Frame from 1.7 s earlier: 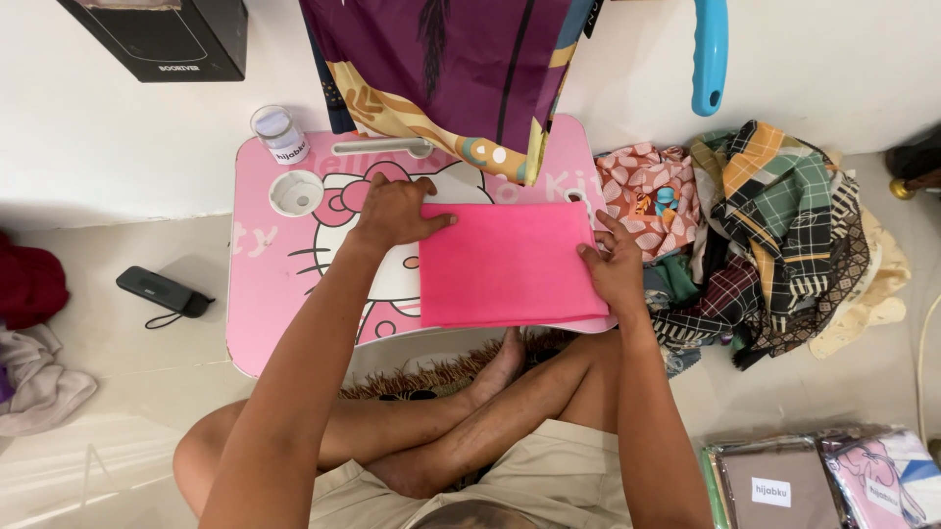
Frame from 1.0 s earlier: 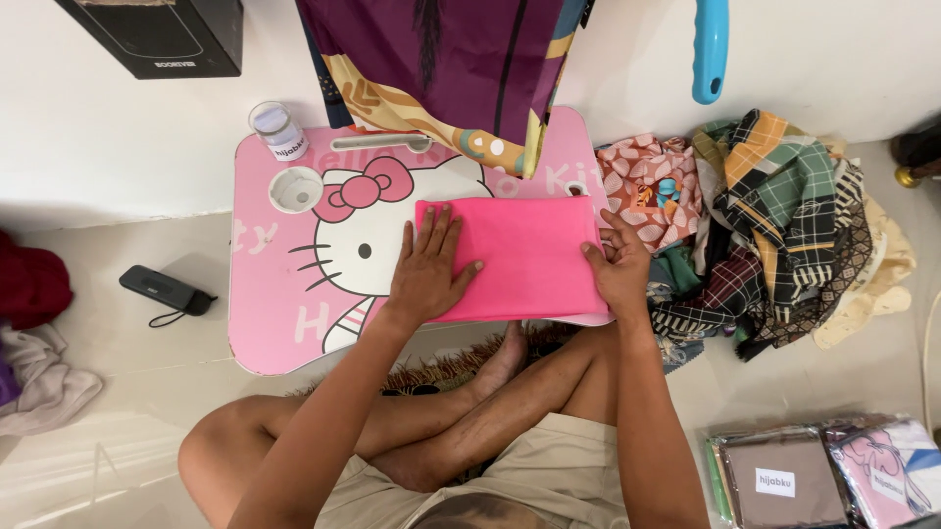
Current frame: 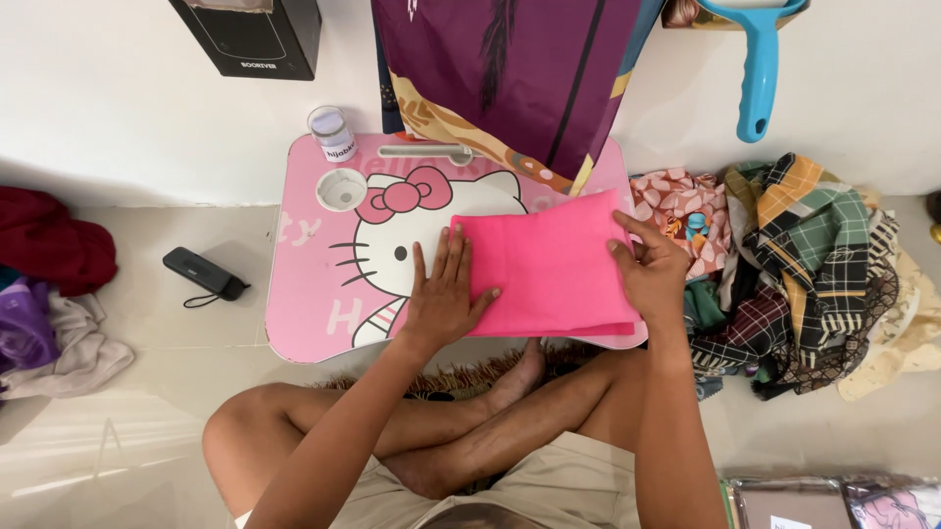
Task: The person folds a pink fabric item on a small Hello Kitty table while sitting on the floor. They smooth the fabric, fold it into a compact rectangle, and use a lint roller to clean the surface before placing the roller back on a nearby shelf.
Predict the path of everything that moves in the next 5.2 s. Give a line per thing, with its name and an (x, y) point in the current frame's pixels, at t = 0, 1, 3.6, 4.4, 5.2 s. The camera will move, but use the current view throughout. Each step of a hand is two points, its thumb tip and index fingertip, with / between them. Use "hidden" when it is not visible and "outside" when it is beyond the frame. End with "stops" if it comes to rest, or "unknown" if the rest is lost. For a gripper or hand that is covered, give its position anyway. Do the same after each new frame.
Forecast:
pink folded fabric: (544, 270) (540, 285) (481, 318) (474, 321) (458, 334)
blue lint roller: (760, 37) (760, 37) (811, 152) (391, 287) (434, 311)
left hand: (502, 287)/(468, 244) (513, 278)/(489, 237) (463, 408)/(475, 424) (455, 407)/(465, 405) (481, 404)/(489, 408)
right hand: (614, 248)/(620, 215) (517, 272)/(535, 239) (776, 216)/(822, 172) (410, 310)/(406, 280) (454, 335)/(451, 304)

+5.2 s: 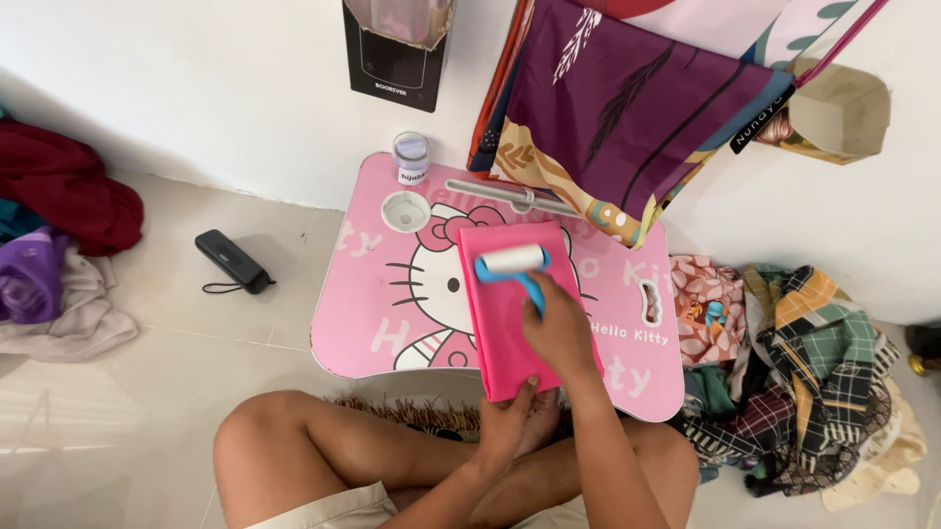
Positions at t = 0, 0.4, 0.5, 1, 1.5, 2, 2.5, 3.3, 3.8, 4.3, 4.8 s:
pink folded fabric: (520, 309) (506, 304) (509, 304) (509, 304) (515, 286) (506, 294) (445, 305) (447, 312) (447, 308) (471, 284) (507, 290)
blue lint roller: (519, 273) (554, 323) (573, 359) (535, 231) (510, 354) (451, 233) (551, 273) (532, 286) (615, 351) (599, 326) (619, 318)
left hand: (534, 378)/(537, 385) (553, 373)/(558, 375) (555, 375)/(560, 378) (547, 373)/(551, 381) (483, 369)/(494, 370) (467, 365)/(479, 362) (365, 306)/(357, 285) (433, 342)/(409, 300) (478, 321)/(473, 269) (468, 293)/(449, 253) (512, 377)/(478, 325)
right hand: (528, 302)/(528, 274) (565, 354)/(569, 322) (580, 388)/(585, 356) (547, 256)/(546, 233) (523, 386)/(524, 353) (468, 253)/(465, 233) (568, 301)/(562, 275) (555, 312)/(541, 286) (632, 386)/(636, 358) (614, 358)/(615, 332) (625, 352)/(635, 329)

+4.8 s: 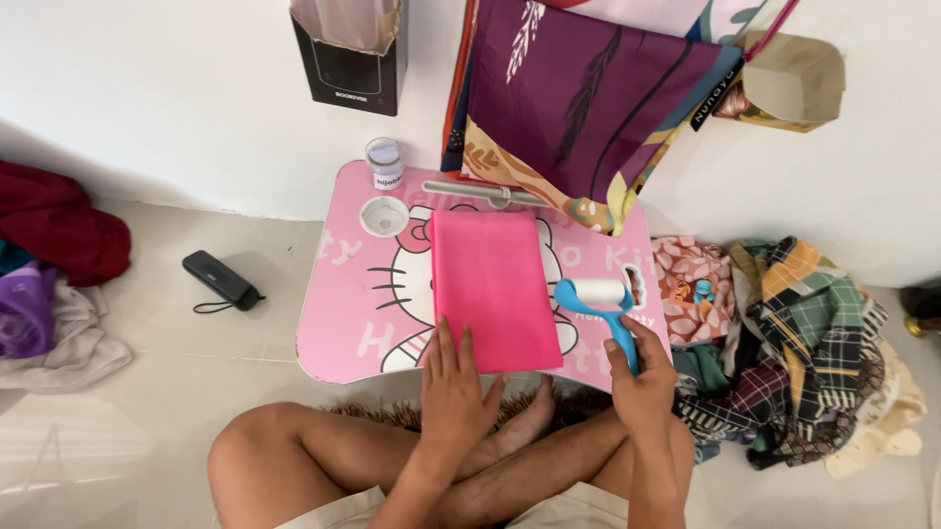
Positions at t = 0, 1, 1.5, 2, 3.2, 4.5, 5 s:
pink folded fabric: (493, 289) (499, 290) (501, 292) (511, 299) (493, 307) (486, 313) (475, 311)
blue lint roller: (604, 309) (547, 241) (482, 331) (478, 257) (544, 308) (560, 285) (849, 143)
left hand: (503, 375)/(466, 327) (555, 401)/(553, 349) (468, 384)/(468, 366) (471, 384)/(479, 366) (454, 364)/(446, 337) (446, 371)/(438, 343) (414, 352)/(419, 338)
right hand: (612, 342)/(621, 318) (557, 268)/(556, 245) (489, 361)/(489, 330) (487, 284)/(486, 261) (570, 318)/(557, 298) (594, 301)/(582, 277) (835, 209)/(872, 174)

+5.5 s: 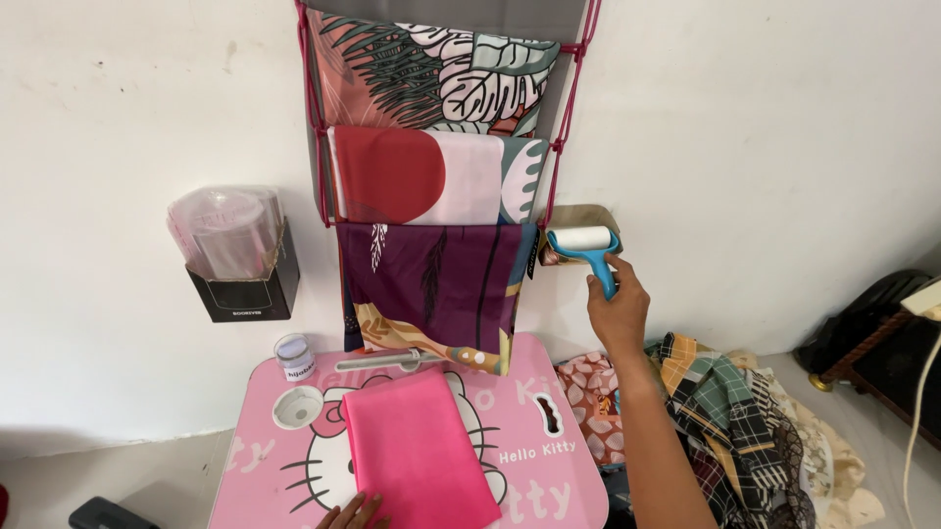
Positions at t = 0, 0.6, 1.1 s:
left hand: (376, 524)/(387, 505) (438, 518)/(435, 512) (405, 501)/(403, 455)
right hand: (592, 277)/(604, 257) outside/(432, 481) (496, 506)/(474, 491)

